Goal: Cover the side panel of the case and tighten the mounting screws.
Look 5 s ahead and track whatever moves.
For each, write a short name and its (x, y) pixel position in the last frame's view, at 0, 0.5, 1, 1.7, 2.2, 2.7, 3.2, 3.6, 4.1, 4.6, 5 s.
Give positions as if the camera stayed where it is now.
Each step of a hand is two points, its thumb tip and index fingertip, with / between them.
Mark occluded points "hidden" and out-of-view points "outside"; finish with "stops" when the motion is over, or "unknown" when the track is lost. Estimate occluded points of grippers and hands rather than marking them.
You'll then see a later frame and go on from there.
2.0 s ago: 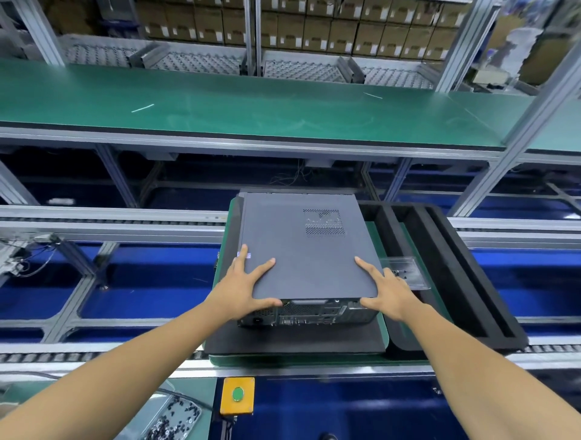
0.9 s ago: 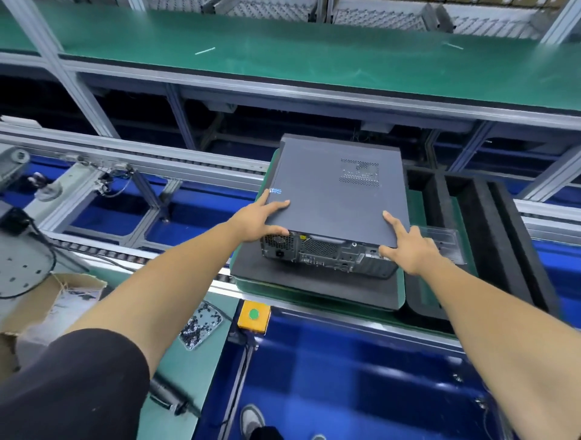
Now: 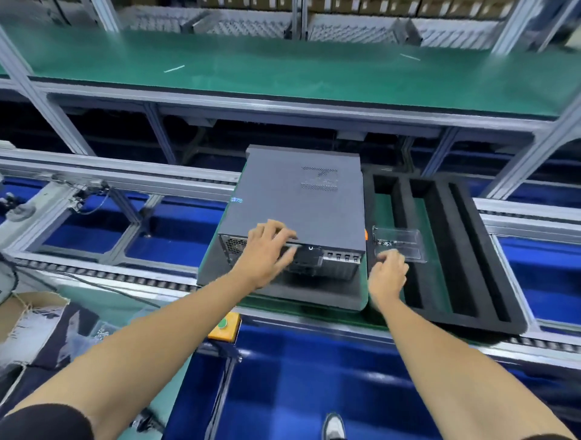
orange and black screwdriver: (367, 235) hidden hidden (421, 223) (418, 232) (416, 231) (416, 232) (418, 233) (420, 237) (426, 234) (425, 239)
left hand: (293, 248)/(292, 237) (323, 204)/(316, 198) (327, 207)/(321, 199) (382, 232)/(389, 231) (384, 245)/(384, 242) (379, 239)/(383, 237) (382, 242)/(383, 242) (382, 233)/(389, 232) (390, 244)/(390, 242) (391, 235)/(389, 242) (387, 242)/(389, 246)
right hand: (385, 268)/(379, 259) (365, 228)/(361, 223) (368, 223)/(363, 215) (423, 233)/(425, 232) (419, 243)/(419, 241) (417, 243)/(418, 241) (417, 245)/(418, 241) (420, 246)/(420, 243) (421, 249)/(422, 247) (429, 246)/(429, 243) (427, 251)/(428, 249)

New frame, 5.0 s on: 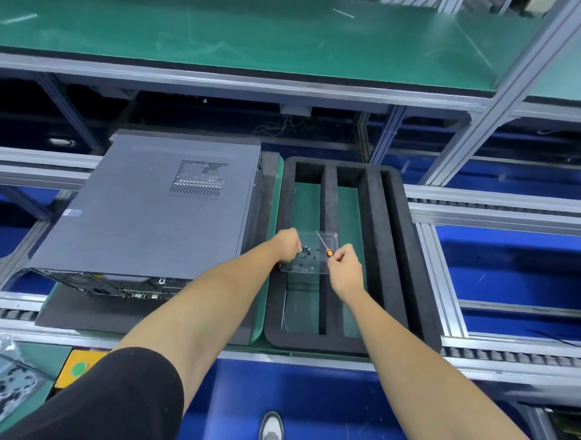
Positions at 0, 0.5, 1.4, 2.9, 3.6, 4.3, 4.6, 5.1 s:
orange and black screwdriver: (330, 252) (333, 257) (334, 257) (343, 262) (335, 258) (186, 294) (95, 322) (76, 344)
small mounting screw: hidden hidden hidden hidden hidden hidden (86, 273) (65, 301)
left hand: (295, 251)/(298, 256) (298, 247)/(300, 249) (306, 246)/(302, 247) (314, 266)/(321, 260) (320, 252)/(315, 250) (140, 267)/(146, 267) (78, 274)/(83, 279) (59, 299)/(63, 305)
right hand: (338, 263)/(337, 262) (341, 267)/(339, 267) (342, 268)/(341, 267) (349, 272)/(350, 272) (343, 270)/(342, 271) (200, 311)/(191, 307) (117, 338)/(101, 344) (98, 359)/(83, 369)

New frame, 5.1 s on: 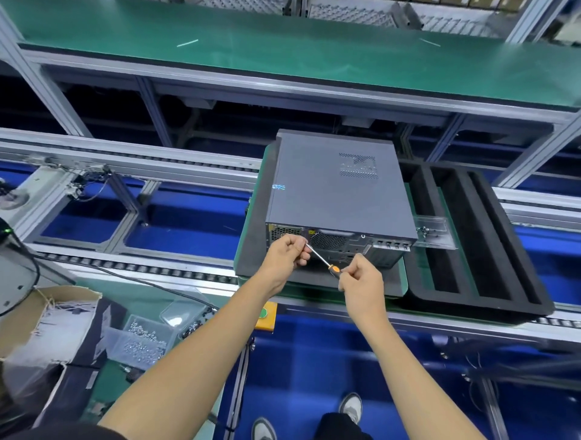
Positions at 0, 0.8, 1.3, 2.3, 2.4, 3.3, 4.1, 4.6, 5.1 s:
orange and black screwdriver: (333, 269) (320, 269) (316, 267) (314, 265) (312, 265) (310, 265) stops
small mounting screw: (306, 243) (307, 238) (310, 234) stops
left hand: (301, 242)/(306, 245) (307, 235)/(315, 240) (309, 233)/(315, 236) (307, 228)/(314, 235) (307, 229)/(313, 235) stops
right hand: (347, 280)/(350, 282) (323, 277)/(329, 285) (318, 275)/(322, 281) (316, 274)/(319, 279) (316, 276)/(315, 280) (309, 277)/(304, 276) (306, 275)/(299, 276) (305, 274)/(296, 277) (302, 273)/(298, 277)

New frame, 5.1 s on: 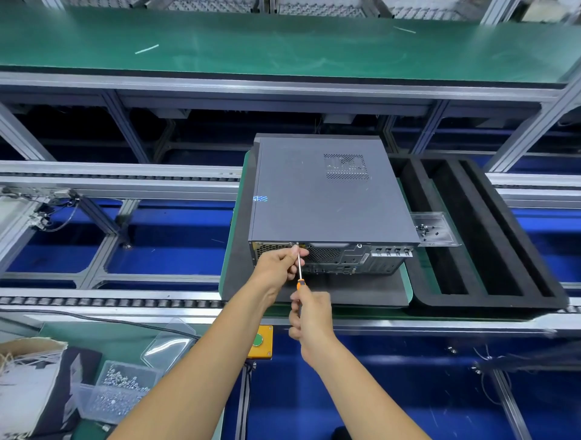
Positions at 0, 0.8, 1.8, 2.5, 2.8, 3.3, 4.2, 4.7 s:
orange and black screwdriver: (300, 284) (303, 281) (303, 283) (298, 285) (304, 283) (312, 289) (387, 293) (414, 292)
small mounting screw: hidden hidden hidden hidden hidden hidden (362, 253) (400, 253)
left hand: (295, 248)/(307, 253) (297, 247)/(307, 253) (298, 246)/(305, 253) (295, 248)/(305, 253) (297, 245)/(304, 251) (289, 249)/(293, 253) (367, 242)/(366, 252) (405, 244)/(403, 254)
right hand: (295, 294)/(291, 301) (299, 294)/(295, 299) (298, 296)/(295, 302) (296, 294)/(282, 300) (298, 294)/(293, 300) (313, 304)/(303, 310) (392, 308)/(384, 315) (420, 308)/(410, 315)

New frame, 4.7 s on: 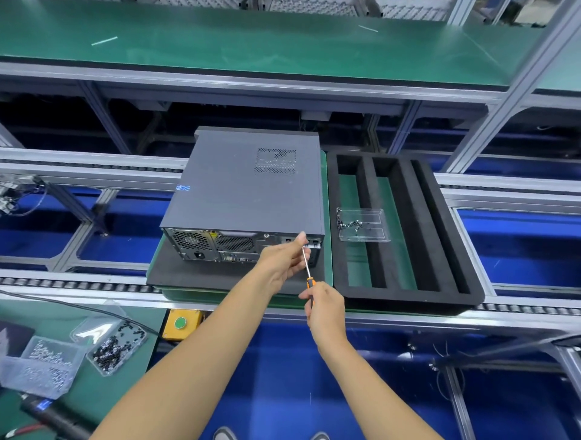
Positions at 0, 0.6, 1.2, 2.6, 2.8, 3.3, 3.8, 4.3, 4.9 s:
left hand: (305, 235)/(308, 245) (312, 237)/(318, 244) (309, 236)/(317, 244) (312, 238)/(319, 245) (312, 244)/(321, 251) stops
right hand: (313, 297)/(304, 303) (319, 290)/(310, 296) (318, 283)/(308, 293) (313, 283)/(314, 289) (314, 281)/(310, 293) (310, 282)/(307, 290) (310, 286)/(310, 293) (312, 283)/(308, 291) (314, 286)/(305, 291)

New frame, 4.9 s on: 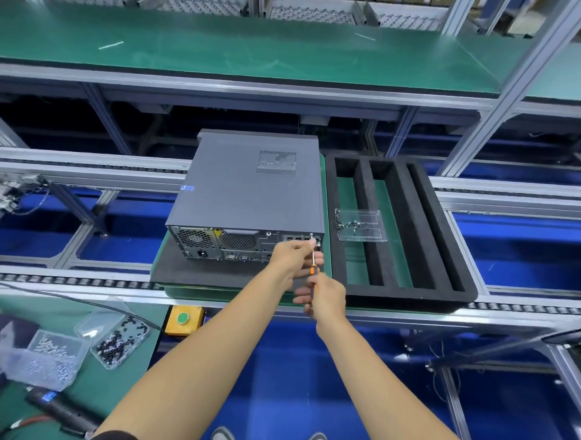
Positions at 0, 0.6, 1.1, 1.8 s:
left hand: (315, 244)/(317, 248) (316, 249)/(319, 251) (316, 248)/(317, 250) (309, 258)/(307, 254)
right hand: (314, 281)/(305, 285) (310, 278)/(299, 284) (304, 282)/(302, 284) (305, 296)/(303, 294)

